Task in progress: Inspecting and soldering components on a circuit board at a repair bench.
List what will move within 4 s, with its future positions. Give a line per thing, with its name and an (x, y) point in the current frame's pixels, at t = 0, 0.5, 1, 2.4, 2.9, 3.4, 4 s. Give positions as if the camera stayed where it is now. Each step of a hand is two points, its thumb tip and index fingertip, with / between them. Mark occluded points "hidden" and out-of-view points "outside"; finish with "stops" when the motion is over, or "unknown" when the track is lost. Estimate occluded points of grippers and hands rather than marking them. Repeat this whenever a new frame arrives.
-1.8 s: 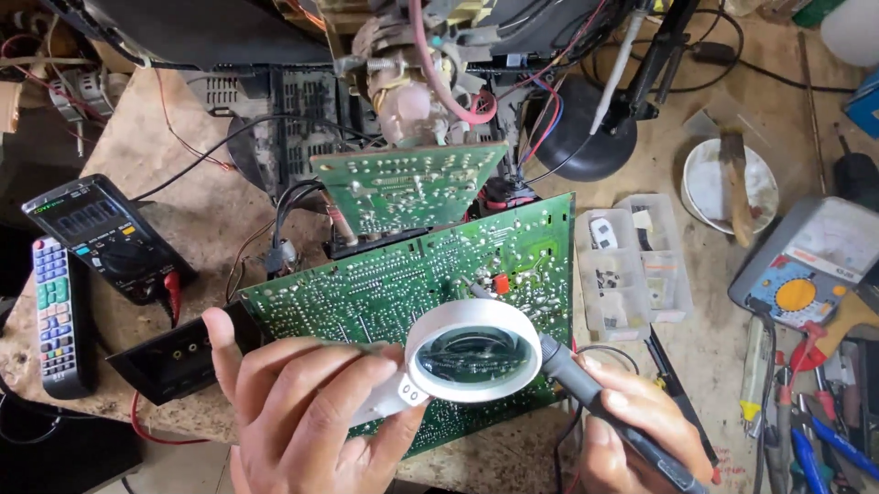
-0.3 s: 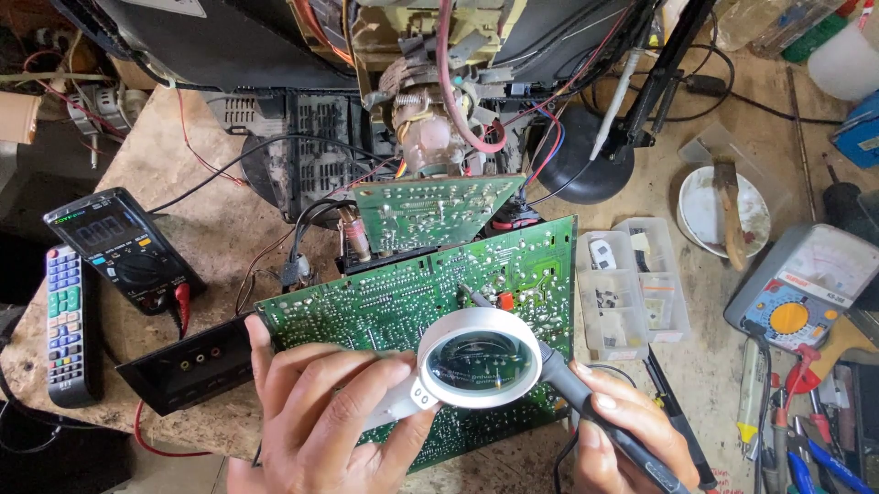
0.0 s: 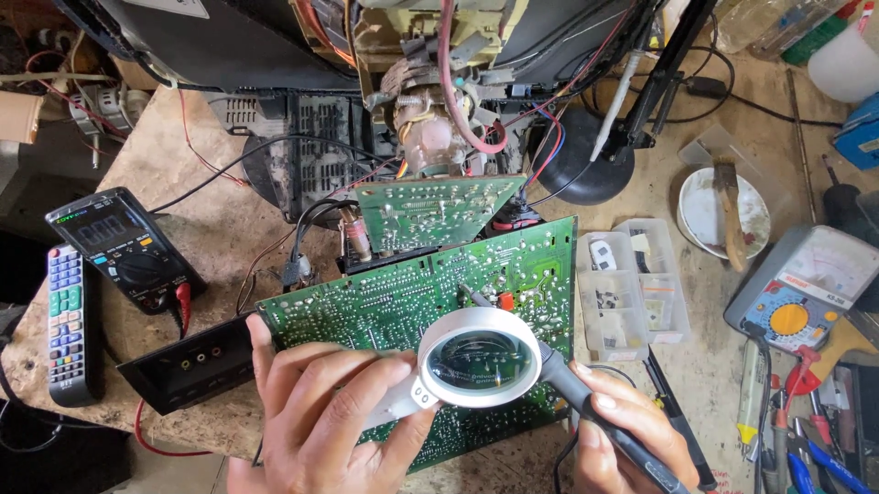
white magnifying glass: (460, 366) (462, 372) outside (693, 398) stops
grey and black soldering iron: (577, 392) (598, 384) (839, 488) outside outside (641, 413) (578, 400)
left hand: (428, 377)/(407, 369) (434, 386)/(409, 377) outside (388, 491)/(413, 490) outside (206, 469)/(228, 441) (410, 329)/(423, 298)
right hand: (589, 427)/(593, 396) (626, 432)/(632, 401) outside outside outside (650, 445)/(665, 409) (591, 445)/(595, 407)

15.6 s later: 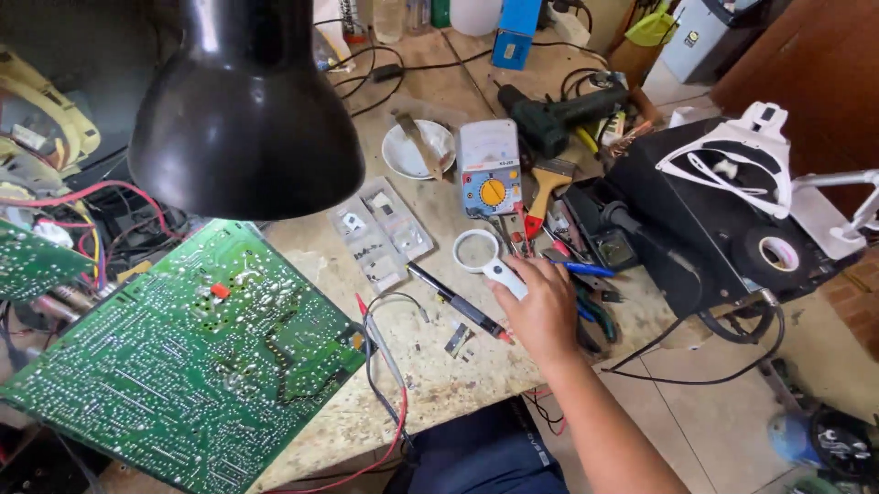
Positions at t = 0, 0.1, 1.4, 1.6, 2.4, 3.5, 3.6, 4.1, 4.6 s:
grey and black soldering iron: (643, 236) (643, 236) (694, 310) (694, 315) (384, 278) (290, 289) stops
black and yellow desoldering pump: (457, 302) (457, 302) (478, 318) (474, 312) outside outside outside outside outside
right hand: (498, 281)/(513, 258) (544, 273)/(554, 264) (713, 323)/(703, 304) (714, 329)/(699, 312) (426, 270)/(412, 260) (302, 288)/(292, 280) (302, 290)/(291, 283) (304, 288)/(298, 281) (305, 289)/(299, 279)

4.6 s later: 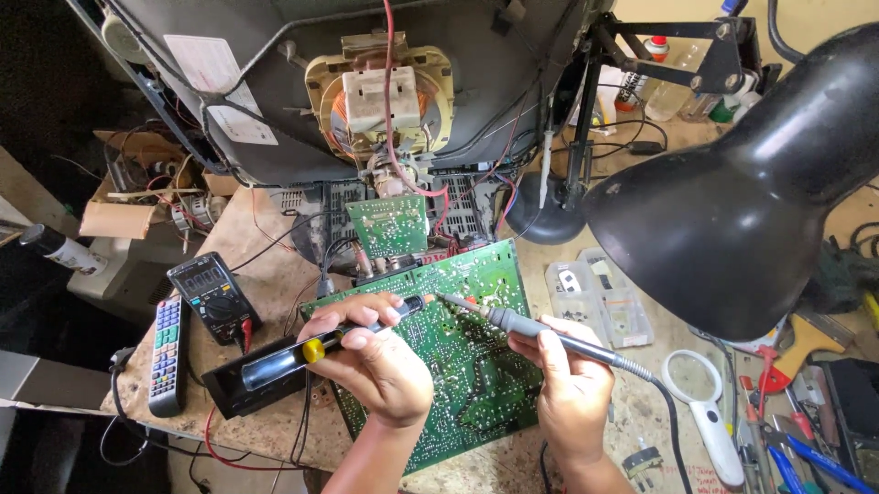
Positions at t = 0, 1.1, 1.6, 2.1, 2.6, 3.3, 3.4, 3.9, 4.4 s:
grey and black soldering iron: (530, 328) (652, 368) outside outside outside (608, 400) (574, 374) (529, 361) (517, 361)
black and yellow desoldering pump: (330, 344) (416, 415) (767, 465) (765, 426) stops
left hand: (348, 335)/(339, 320) (451, 412)/(421, 380) (759, 486)/(759, 411) outside outside outside (258, 492)/(283, 454) (407, 343)/(403, 322) (412, 295)/(418, 292)
right hand: (548, 335)/(539, 321) (677, 386)/(670, 365) outside outside outside (617, 408)/(617, 397) (574, 382)/(586, 364) (525, 370)/(539, 356) (512, 375)/(522, 357)

